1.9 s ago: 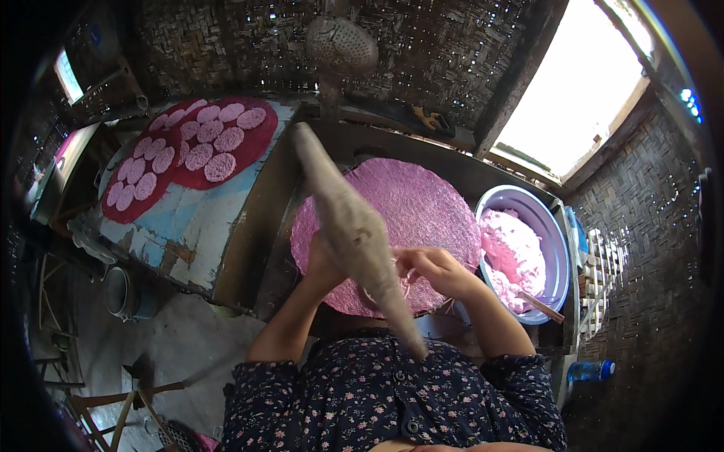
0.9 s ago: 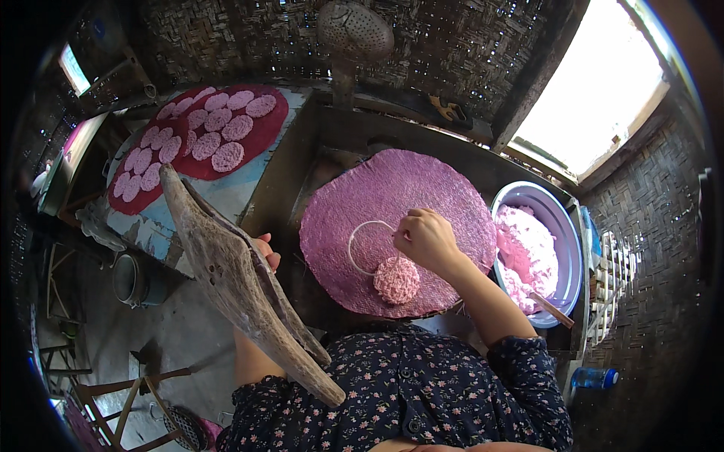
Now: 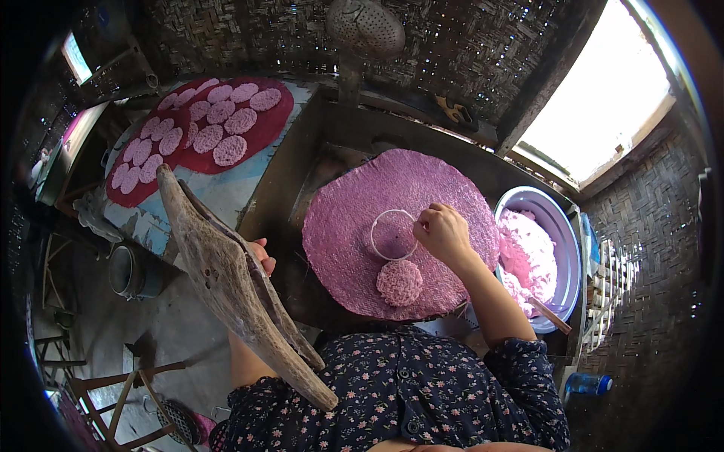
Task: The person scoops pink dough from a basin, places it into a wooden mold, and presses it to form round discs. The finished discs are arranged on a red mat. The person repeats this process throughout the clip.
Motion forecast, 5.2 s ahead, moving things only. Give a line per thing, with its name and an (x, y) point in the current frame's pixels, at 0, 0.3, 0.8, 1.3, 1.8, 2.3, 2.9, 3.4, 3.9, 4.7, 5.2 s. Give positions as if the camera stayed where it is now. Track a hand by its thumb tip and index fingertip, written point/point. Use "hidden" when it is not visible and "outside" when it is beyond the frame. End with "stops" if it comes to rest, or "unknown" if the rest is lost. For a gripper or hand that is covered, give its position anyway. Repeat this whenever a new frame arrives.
wooden press plunger with white piston: (224, 278) (225, 279) (225, 286) (231, 282) (228, 281) (226, 282) (220, 285) (386, 190) (402, 208) (382, 209) (391, 206)
wooden press base with metal barrel: (267, 290) (268, 291) (267, 295) (272, 293) (271, 293) (266, 291) (257, 293) (369, 218) (391, 226) (371, 227) (376, 223)
small ring mold: (395, 235) (387, 233) (388, 280) (401, 280) (397, 280) (401, 275) (368, 247) stops
left hand: (227, 245)/(239, 255) (232, 244)/(237, 249) (218, 258)/(244, 257) (225, 254)/(251, 259) (224, 255)/(250, 264) (223, 254)/(246, 266) (237, 245)/(244, 255) (352, 205)/(350, 171) (300, 140)/(333, 128) (270, 136)/(306, 129) (355, 175)/(361, 180)
right hand: (420, 224)/(424, 224) (413, 222)/(416, 223) (415, 265)/(420, 264) (427, 277)/(434, 279) (422, 277)/(430, 277) (428, 268)/(434, 265) (396, 233)/(402, 234) (427, 234)/(402, 263) (448, 222)/(439, 260) (415, 231)/(420, 240) (425, 241)/(424, 247)

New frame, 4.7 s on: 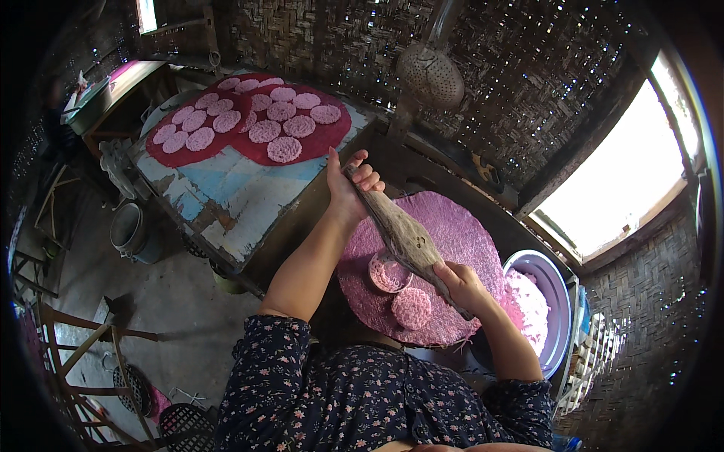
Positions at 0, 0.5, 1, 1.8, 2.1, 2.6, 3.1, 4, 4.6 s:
wooden press plunger with white piston: (412, 240) (419, 240) (430, 231) (527, 215) (534, 274) (539, 282) (534, 290) (594, 377) (550, 328)
wooden press base with metal barrel: (398, 253) (402, 252) (440, 252) (521, 251) (523, 296) (528, 304) (518, 297) (501, 306) (508, 325)
wooden-handled dough knife: (532, 369) (532, 369) (532, 369) (532, 369) (532, 369) (532, 369) (532, 369) (532, 369) (517, 359)
left hand: (329, 148)/(364, 152) (395, 205)/(395, 211) (399, 233)/(393, 227) (527, 264)/(528, 270) (534, 295)/(537, 286) (534, 308)/(537, 294) (533, 300)/(532, 291) (500, 327)/(513, 304) (518, 339)/(511, 311)
right hand: (435, 266)/(435, 277) (442, 276)/(438, 283) (446, 275)/(439, 281) (511, 331)/(539, 303) (519, 331)/(538, 318) (535, 324)/(547, 319) (554, 312)/(552, 310) (611, 356)/(630, 338) (510, 357)/(514, 358)

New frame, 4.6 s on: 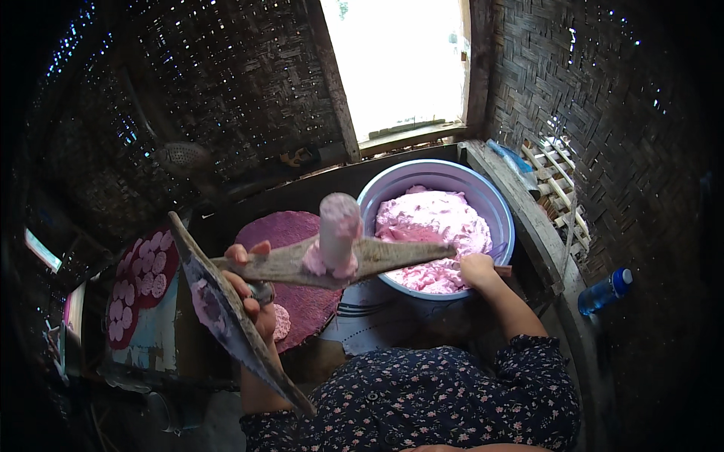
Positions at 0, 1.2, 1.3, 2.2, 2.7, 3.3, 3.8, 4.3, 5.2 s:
wooden press plunger with white piston: (336, 258) (326, 323) (325, 323) (336, 315) (342, 316) (337, 313) (345, 304) (375, 290) (378, 271)
wooden press base with metal barrel: (219, 310) (230, 343) (230, 342) (267, 303) (265, 302) (264, 301) (302, 266) (392, 238) (378, 221)
wooden-handled dough knife: (466, 267) (437, 276) (438, 276) (446, 267) (424, 234) (432, 262) (450, 248) (454, 214) (457, 176)
left hand: (245, 312)/(240, 291) (276, 334)/(262, 327) (278, 336)/(266, 329) (288, 289)/(283, 291) (289, 295)/(282, 291) (295, 302)/(289, 290) (316, 276)/(306, 256) (395, 248)/(393, 230) (380, 225)/(371, 217)
right hand: (457, 272)/(465, 267) (438, 281)/(441, 279) (441, 281)/(444, 279) (446, 270)/(448, 266) (407, 254)/(414, 257) (434, 269)/(433, 268) (459, 253)/(464, 254) (466, 207)/(469, 211) (465, 184)/(470, 168)

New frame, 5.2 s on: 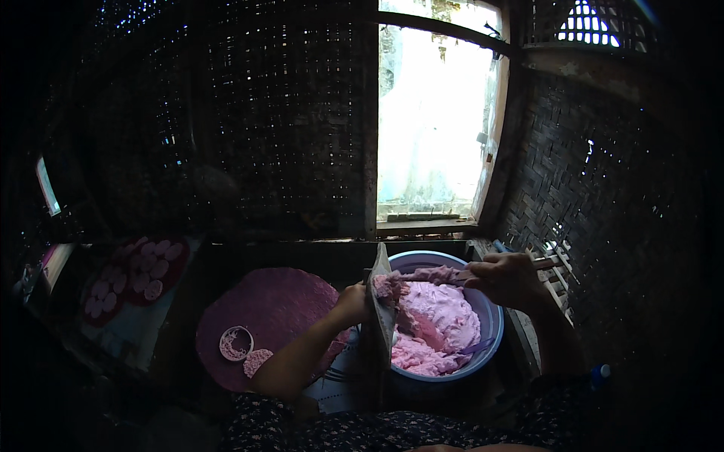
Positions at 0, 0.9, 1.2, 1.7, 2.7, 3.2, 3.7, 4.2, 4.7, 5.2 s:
wooden press plunger with white piston: (371, 345) (370, 350) (372, 345) (371, 338) (381, 346) (344, 333) (337, 313) (227, 315) (262, 286) (232, 293)
wooden press base with metal barrel: (381, 299) (363, 293) (387, 299) (353, 281) (366, 287) (266, 278) (267, 338) (253, 342) (239, 324) (227, 323)
wooden-handled dough knife: (464, 276) (444, 289) (445, 281) (445, 264) (427, 285) (450, 358) hidden hidden hidden hidden
left hand: (382, 304)/(376, 294) (372, 302)/(378, 288) (384, 313)/(378, 300) (366, 295)/(367, 284) (383, 282)/(387, 273) (301, 300)/(294, 283) (284, 357)/(281, 332) (261, 359)/(254, 335) (162, 309)/(176, 247) (170, 264)/(190, 245)
right hand: (469, 283)/(475, 270) (448, 295)/(456, 283) (437, 293)/(452, 281) (442, 277)/(450, 268) (427, 296)/(435, 294) (415, 343)/(396, 327) (336, 356)/(330, 288) (261, 380)/(223, 332) (287, 337)/(268, 337) (269, 302)/(277, 332)

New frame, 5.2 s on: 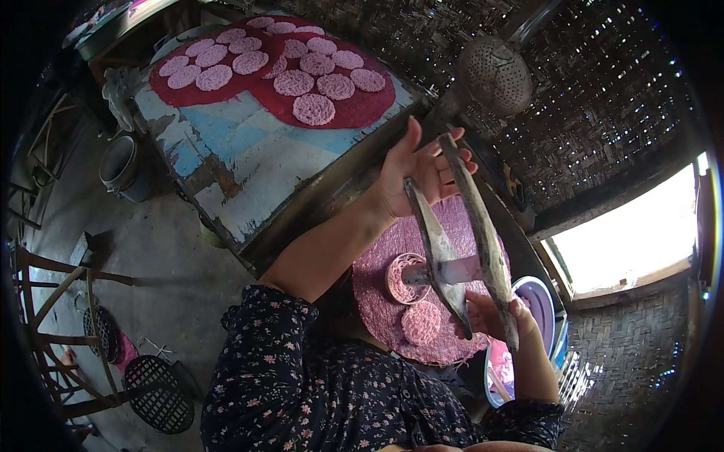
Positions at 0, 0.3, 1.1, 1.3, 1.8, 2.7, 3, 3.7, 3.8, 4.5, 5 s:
wooden press plunger with white piston: (486, 251) (469, 248) (471, 268) (461, 261) (477, 266) (256, 214) (258, 215) (262, 216) (261, 216) (265, 222) (263, 223)
wooden press base with metal barrel: (443, 269) (429, 265) (439, 282) (428, 269) (442, 277) (295, 246) (299, 250) (301, 250) (302, 250) (308, 256) (307, 256)
left hand: (412, 123)/(461, 129) (377, 123)/(430, 131) (396, 147)/(424, 169) (381, 135)/(412, 156) (379, 130)/(430, 143) (318, 201)/(324, 242) (321, 204)/(321, 248) (315, 202)/(318, 241) (314, 202)/(317, 241) (305, 201)/(309, 240) (303, 202)/(306, 242)
right hand: (522, 305)/(459, 297) (501, 302)/(454, 292) (495, 323)/(474, 315) (488, 317)/(463, 313) (501, 325)/(468, 307) (420, 319)/(428, 292) (413, 322)/(426, 291) (429, 279)/(432, 277) (431, 279)/(433, 276) (437, 278)/(439, 276) (438, 279)/(439, 276)

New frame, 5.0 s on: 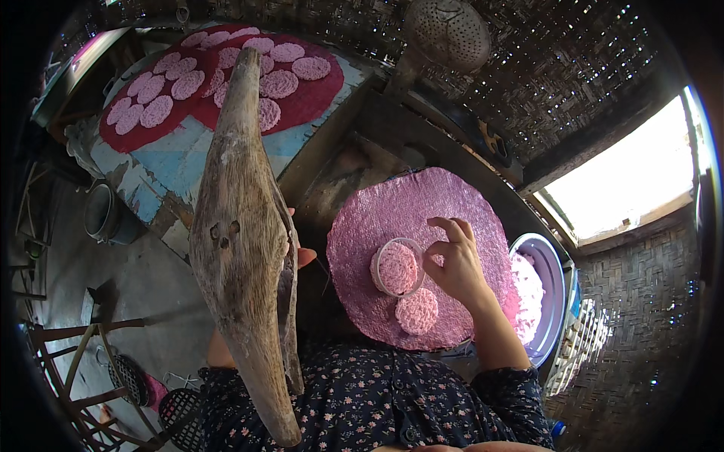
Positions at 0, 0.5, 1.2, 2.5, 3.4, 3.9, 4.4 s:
wooden press plunger with white piston: (238, 243) (240, 244) (248, 245) (441, 195) (425, 174) (433, 191) (425, 188)
wooden press base with metal barrel: (288, 266) (291, 268) (296, 274) (399, 211) (405, 193) (419, 208) (412, 205)
small ring mold: (400, 267) (407, 260) (398, 265) (385, 217) stops
left hand: (272, 212)/(284, 252) (272, 212)/(284, 254) (266, 214)/(281, 249) (343, 115)/(386, 97) (314, 77)/(363, 69) (339, 98)/(381, 101) (328, 92)/(371, 94)
right hand: (427, 261)/(428, 258) (434, 254)/(434, 251) (427, 254)/(429, 253) (481, 227)/(420, 255) (460, 193)/(437, 226) (472, 213)/(462, 246) (458, 215)/(453, 244)

